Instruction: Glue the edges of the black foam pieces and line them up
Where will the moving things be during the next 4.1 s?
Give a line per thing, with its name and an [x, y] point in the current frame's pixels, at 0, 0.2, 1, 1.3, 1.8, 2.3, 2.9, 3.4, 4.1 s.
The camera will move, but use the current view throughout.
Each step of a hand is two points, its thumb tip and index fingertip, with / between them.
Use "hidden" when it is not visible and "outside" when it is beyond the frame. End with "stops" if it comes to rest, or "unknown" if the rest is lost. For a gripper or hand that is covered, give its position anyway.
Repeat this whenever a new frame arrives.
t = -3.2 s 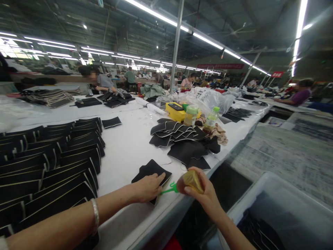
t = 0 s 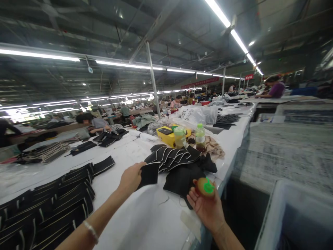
glue squeeze bottle with green nozzle: [206, 187] [205, 187] [196, 215] [192, 216] [192, 215] [187, 217] [177, 218] [173, 221] [177, 218]
black foam piece: [148, 174] [142, 211] [135, 242] [136, 244] [136, 243] [135, 241] stops
left hand: [140, 176]/[148, 168] [131, 199]/[142, 192] [156, 249]/[153, 233] [148, 248]/[151, 238] [153, 249]/[151, 236] unknown
right hand: [210, 183]/[196, 181] [210, 182]/[195, 182] [194, 217]/[197, 198] [190, 218]/[194, 198] [188, 215]/[193, 196] [180, 223]/[187, 198] [169, 228]/[176, 199] [164, 231]/[171, 202] [169, 222]/[175, 199]

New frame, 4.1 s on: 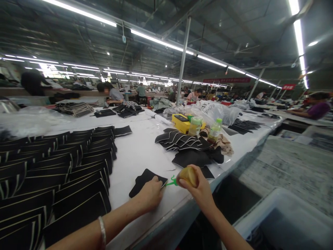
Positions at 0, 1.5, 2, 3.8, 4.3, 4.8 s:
glue squeeze bottle with green nozzle: [187, 178] [184, 186] [186, 180] [207, 166] [209, 167] [211, 168]
black foam piece: [147, 183] [147, 186] [147, 184] hidden [129, 128] [129, 127]
right hand: [181, 178]/[187, 167] [181, 187]/[184, 175] [183, 183]/[187, 171] [210, 163]/[199, 160] unknown

